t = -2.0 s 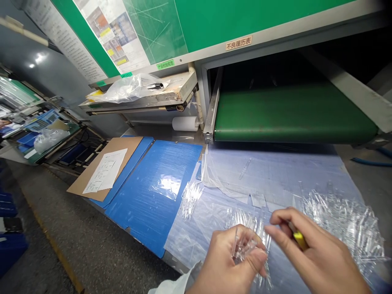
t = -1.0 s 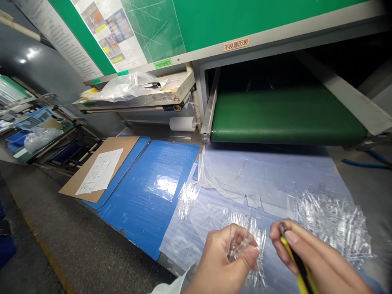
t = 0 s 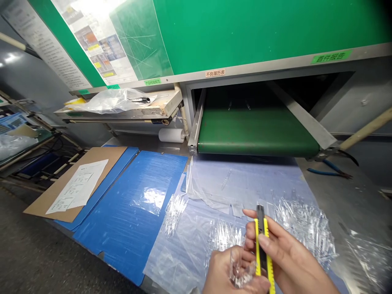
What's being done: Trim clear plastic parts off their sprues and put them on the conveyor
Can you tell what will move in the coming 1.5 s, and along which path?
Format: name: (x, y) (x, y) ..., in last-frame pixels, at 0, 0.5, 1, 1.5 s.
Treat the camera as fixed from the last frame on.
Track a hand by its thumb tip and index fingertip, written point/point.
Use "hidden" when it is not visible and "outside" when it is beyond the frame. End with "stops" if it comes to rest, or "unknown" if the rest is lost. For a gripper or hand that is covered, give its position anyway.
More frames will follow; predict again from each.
yellow and black utility knife: (263, 247) (260, 246) (252, 245) (189, 237)
bunch of clear plastic parts: (241, 271) (241, 277) (233, 265) (175, 238)
left hand: (272, 290)/(260, 272) (262, 279)/(257, 275) (260, 272)/(251, 260) (192, 227)/(188, 228)
right hand: (261, 227)/(247, 213) (255, 228)/(242, 219) (248, 224)/(237, 221) (246, 248)/(241, 251)

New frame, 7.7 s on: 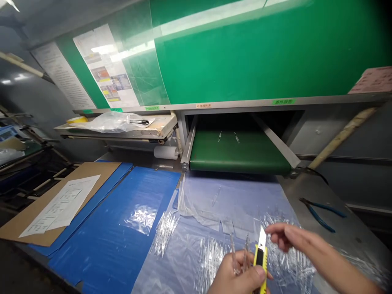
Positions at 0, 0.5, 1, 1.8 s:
yellow and black utility knife: (260, 263) (290, 259) (274, 260) (265, 259)
bunch of clear plastic parts: (240, 257) (231, 270) (225, 269) (241, 289)
left hand: (264, 267)/(260, 270) (244, 260)/(251, 253) (234, 245)/(247, 257) (245, 262)/(269, 292)
right hand: (274, 221)/(264, 231) (285, 236)/(276, 247) (262, 239)/(260, 252) (246, 236)/(249, 256)

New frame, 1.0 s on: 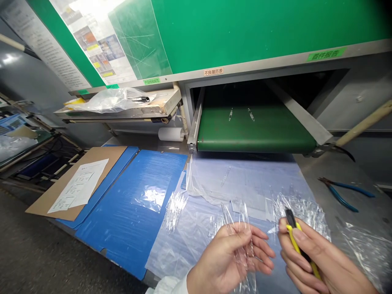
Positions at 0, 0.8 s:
yellow and black utility knife: (300, 243) (289, 242)
bunch of clear plastic parts: (241, 249) (260, 271)
left hand: (253, 227)/(266, 238) (267, 246)/(292, 274)
right hand: (287, 222)/(280, 233) (266, 218)/(268, 236)

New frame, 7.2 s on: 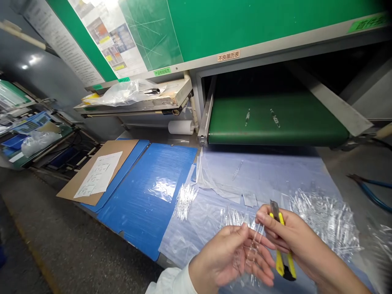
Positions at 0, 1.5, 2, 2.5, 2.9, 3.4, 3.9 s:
yellow and black utility knife: (282, 243) hidden hidden (315, 239) (279, 231) (268, 253) (273, 247)
bunch of clear plastic parts: (247, 249) (248, 246) (250, 250) (243, 246) (218, 225) (221, 226) (232, 244)
left hand: (252, 223)/(274, 250) (274, 248)/(268, 250) (273, 244)/(266, 258) (272, 255)/(266, 265) (231, 215)/(232, 219) (230, 221)/(230, 221) (241, 229)/(245, 235)

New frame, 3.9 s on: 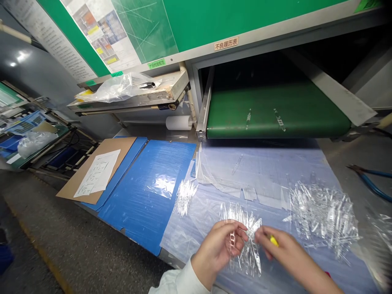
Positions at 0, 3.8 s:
left hand: (241, 224)/(245, 229) (210, 196)/(214, 202)

